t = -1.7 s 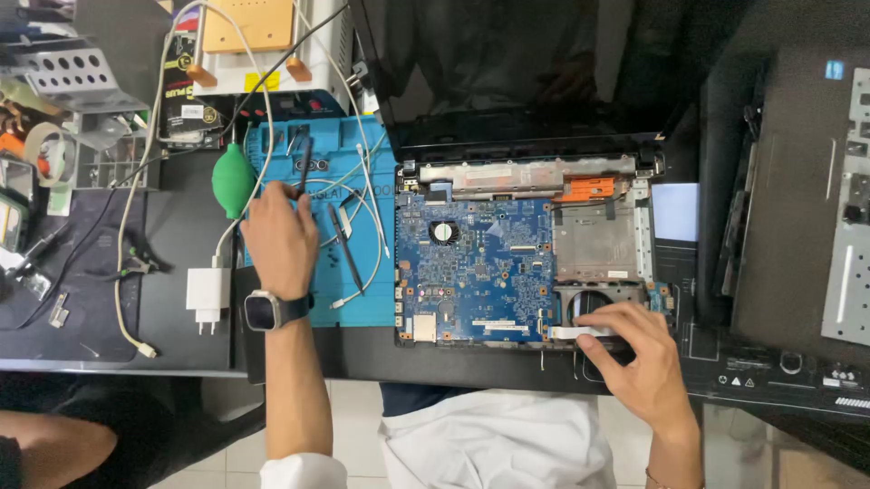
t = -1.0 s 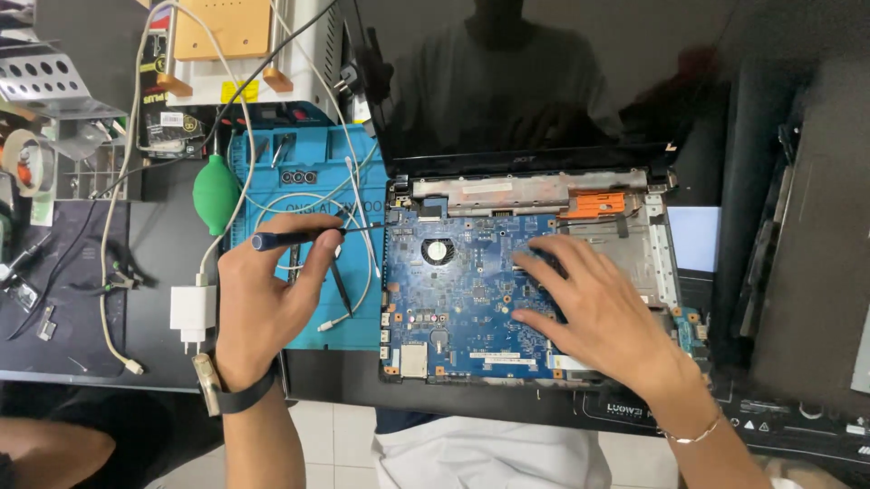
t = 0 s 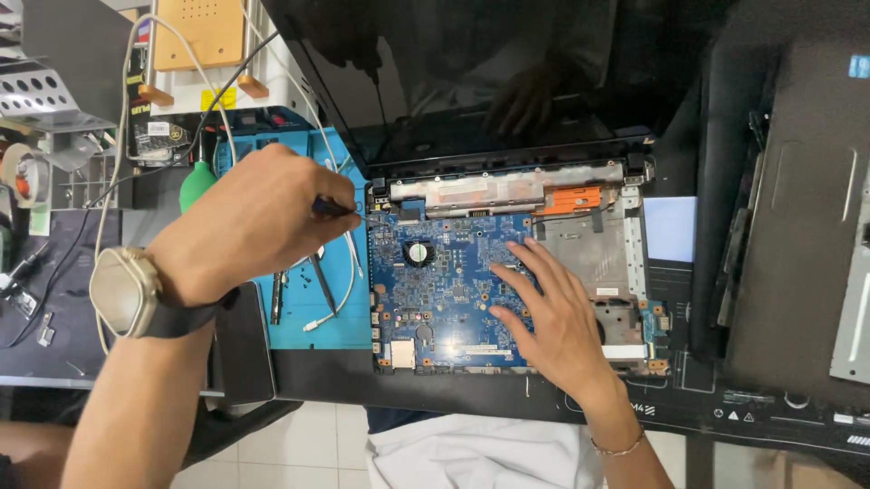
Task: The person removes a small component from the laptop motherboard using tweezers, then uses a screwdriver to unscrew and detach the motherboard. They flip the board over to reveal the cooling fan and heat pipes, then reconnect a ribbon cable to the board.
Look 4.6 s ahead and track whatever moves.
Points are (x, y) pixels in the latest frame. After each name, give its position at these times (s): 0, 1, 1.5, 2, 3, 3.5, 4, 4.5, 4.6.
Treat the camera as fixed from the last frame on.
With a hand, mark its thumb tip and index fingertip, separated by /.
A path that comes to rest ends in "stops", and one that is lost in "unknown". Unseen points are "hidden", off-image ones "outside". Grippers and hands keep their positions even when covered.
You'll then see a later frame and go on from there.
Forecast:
blue-handled screwdriver: (330, 208) (349, 199) hidden hidden hidden hidden hidden (294, 213) (309, 248)
left hand: (350, 224)/(351, 214) (359, 220)/(351, 209) (361, 209)/(342, 185) (347, 186)/(356, 171) (318, 210)/(325, 197) (327, 213)/(323, 210) (318, 215)/(312, 210) (294, 219)/(270, 211) (301, 253)/(282, 247)
right hand: (494, 312)/(494, 267) (497, 314)/(498, 274) (496, 313)/(503, 272) (553, 329)/(576, 296) (547, 348)/(569, 322) (546, 347)/(567, 318) (543, 349)/(563, 320) (526, 336)/(513, 322) (496, 320)/(504, 293)

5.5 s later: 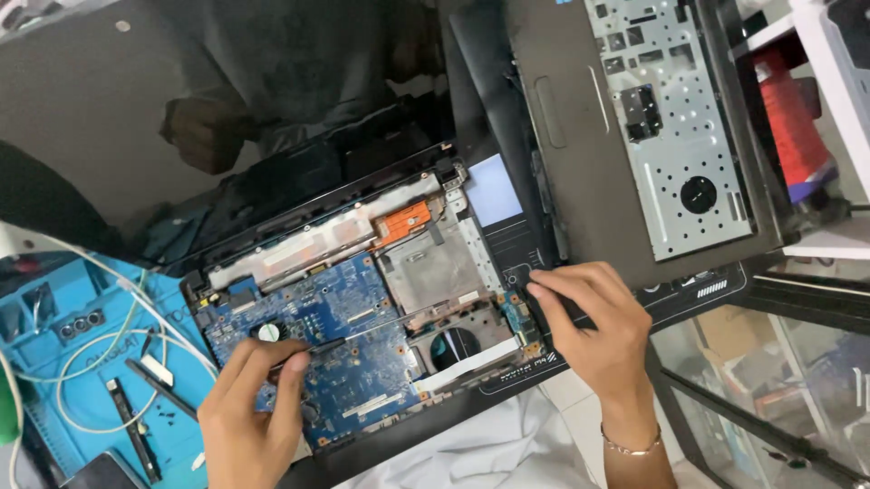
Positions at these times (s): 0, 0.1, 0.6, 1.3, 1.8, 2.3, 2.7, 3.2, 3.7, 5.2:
blue-handled screwdriver: (333, 345) (346, 333) (346, 321) (194, 390) (110, 443) (110, 445) (117, 445) (26, 438) stops
left hand: (301, 355)/(297, 350) (318, 344)/(314, 339) (312, 340)/(309, 336) (173, 422)/(170, 419) (106, 471)/(103, 472) (130, 458)/(122, 461) (152, 448)/(125, 449) (216, 332)/(203, 300) (217, 326)/(216, 298) (192, 349)/(177, 319)
right hand: (538, 283)/(542, 273) (560, 278)/(565, 269) (514, 292)/(520, 273) (365, 340)/(356, 314) (322, 308)/(324, 270) (355, 291)/(358, 255) (371, 296)/(372, 254) (352, 303)/(348, 269) (343, 305)/(340, 272) (238, 311)/(213, 291)

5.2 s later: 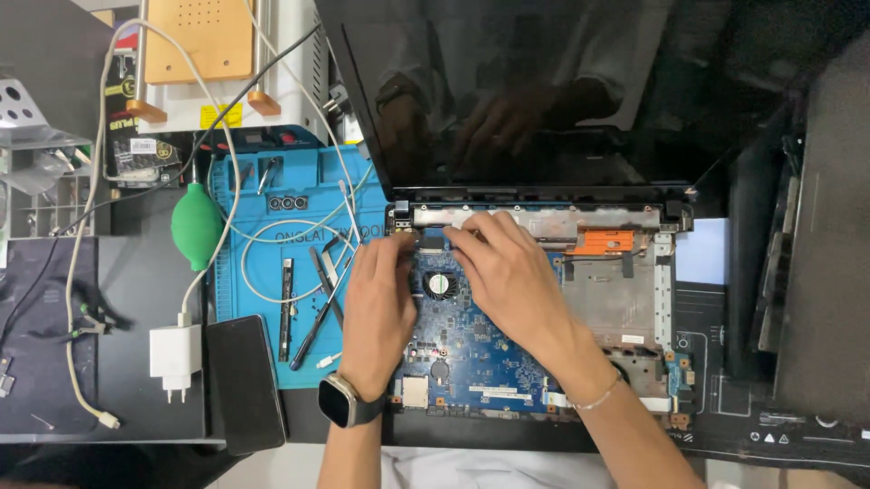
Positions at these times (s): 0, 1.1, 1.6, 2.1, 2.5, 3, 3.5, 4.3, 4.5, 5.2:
black tweezers: (326, 285) (319, 284) (315, 280) (277, 309) (279, 325) (376, 306) (381, 305) (397, 313) (396, 314) (406, 315)
silver metal pry tool: (351, 213) (351, 213) (351, 213) (328, 225) (402, 208) (531, 235) (526, 241) (528, 244) (530, 244) (503, 289)
left hand: (400, 269)/(408, 240) (342, 319)/(325, 325) (303, 306)/(304, 312) (287, 312)/(286, 320) (310, 305)/(297, 305) (392, 295)/(387, 284) (394, 295)/(389, 284) (408, 308)/(408, 275) (408, 305)/(407, 276) (410, 309)/(414, 271)
right hand: (460, 258)/(450, 231) (440, 253)/(440, 238) (419, 264)/(419, 248) (355, 260)/(364, 247) (403, 250)/(411, 254) (500, 245)/(512, 235) (495, 251)/(503, 242) (492, 247)/(501, 240) (491, 250)/(502, 242) (470, 268)/(466, 258)

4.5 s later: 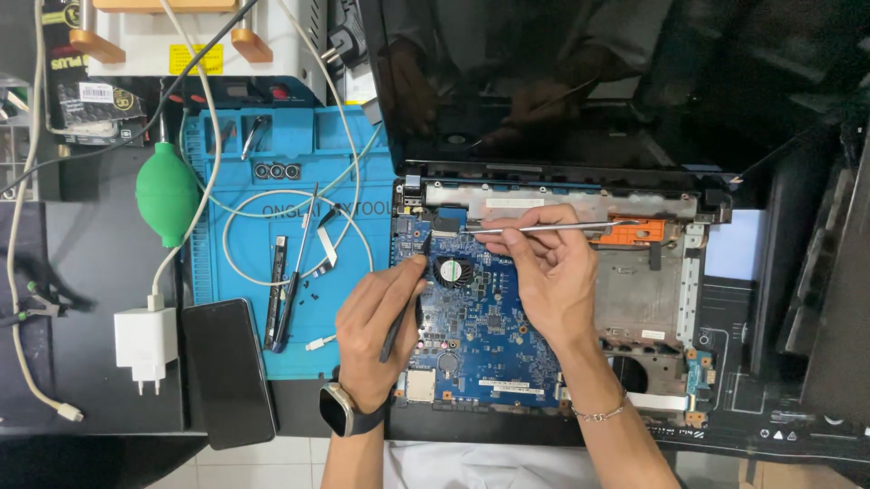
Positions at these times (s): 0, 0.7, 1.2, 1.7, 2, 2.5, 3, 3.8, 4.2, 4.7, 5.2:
black tweezers: (404, 299) (414, 300) (405, 292) (398, 285) (415, 305) (408, 299) (409, 299) (422, 298) (419, 295) (400, 259) (427, 290)
silver metal pry tool: (557, 227) (531, 277) (532, 273) (541, 261) (540, 259) (530, 253) (530, 249) stops
left hand: (417, 288)/(419, 258) (417, 292)/(426, 252) (420, 270)/(420, 252) (417, 265)/(419, 249) (421, 285)/(429, 251) (406, 289)/(424, 247) (409, 290)/(424, 248) (411, 281)/(431, 246) (418, 276)/(429, 244) (416, 263)/(432, 237) (422, 268)/(443, 236)
right hand: (508, 230)/(520, 222) (487, 250)/(484, 239) (484, 254)/(479, 236) (488, 246)/(480, 231) (484, 247)/(476, 231) (484, 244)/(478, 228) (485, 240)/(477, 227) stops

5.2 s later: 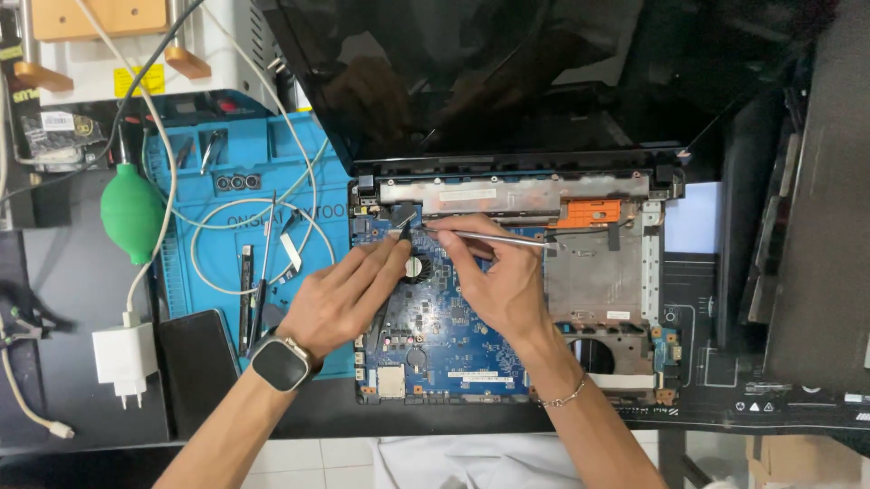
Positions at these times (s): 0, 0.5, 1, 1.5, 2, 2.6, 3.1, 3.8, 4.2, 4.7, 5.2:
black tweezers: (386, 292) (212, 255) (272, 242) (204, 210) (195, 235) stops
silver metal pry tool: (487, 238) (500, 227) (291, 273) (238, 260) (197, 250) stops
black display cable connector: (402, 213) (395, 220) (395, 220) (395, 220) (398, 224) (384, 217) (399, 224) stops
left hand: (386, 271)/(401, 238) (225, 265)/(230, 280) (295, 266)/(307, 279) (217, 228)/(187, 229) (392, 261)/(385, 216) (377, 207)/(372, 205) (356, 226)/(359, 217) (383, 342)/(370, 309) (369, 339)/(361, 306) (368, 339)/(361, 305) (347, 340)/(336, 315)
right hand: (445, 234)/(438, 222) (453, 236)/(446, 239) (383, 329)/(381, 302) (438, 262)/(442, 250) (463, 285)/(459, 246) (473, 270)/(481, 228) (476, 225)/(491, 213) (624, 251)/(578, 227) (637, 253)/(593, 238) (566, 259)/(575, 239) (563, 264)/(570, 243)

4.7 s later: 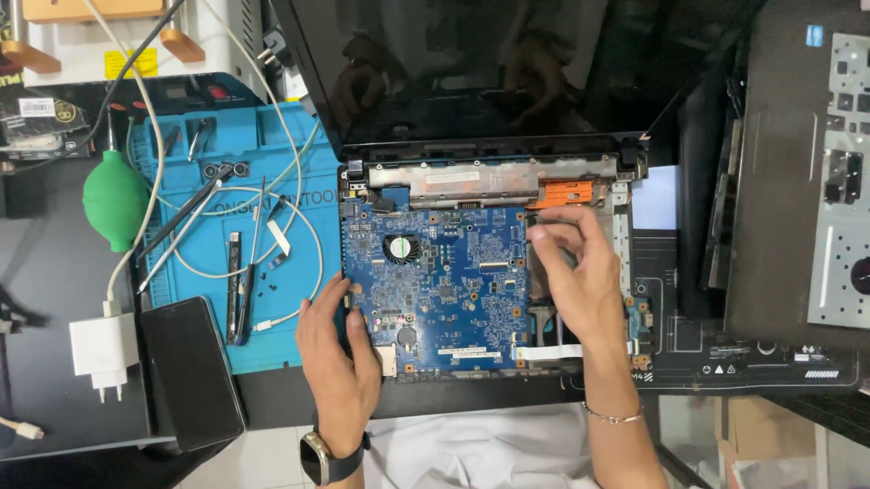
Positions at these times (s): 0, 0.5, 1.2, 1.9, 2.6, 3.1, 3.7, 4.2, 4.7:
blue-handled screwdriver: (252, 269) (252, 269) (310, 291) (411, 321) (477, 313) hidden hidden hidden hidden
blue laptop motherboard: (435, 289) (439, 290) (431, 287) (440, 282) (442, 280) (433, 281) (433, 277) (448, 273) (468, 269)
left hand: (351, 315)/(343, 282) (330, 316)/(319, 292) (295, 312)/(293, 294) (369, 372)/(403, 308) (502, 373)/(470, 352) (516, 360)/(494, 331) (464, 334)/(458, 318) (467, 331)/(458, 314) (477, 336)/(481, 304)
right hand: (536, 233)/(545, 216) (534, 238)/(540, 219) (501, 272)/(517, 251) (507, 269)/(522, 248) (505, 273)/(521, 248) (503, 270)/(520, 248) (503, 273)/(519, 247) (512, 272)/(525, 248) (539, 280)/(547, 248)

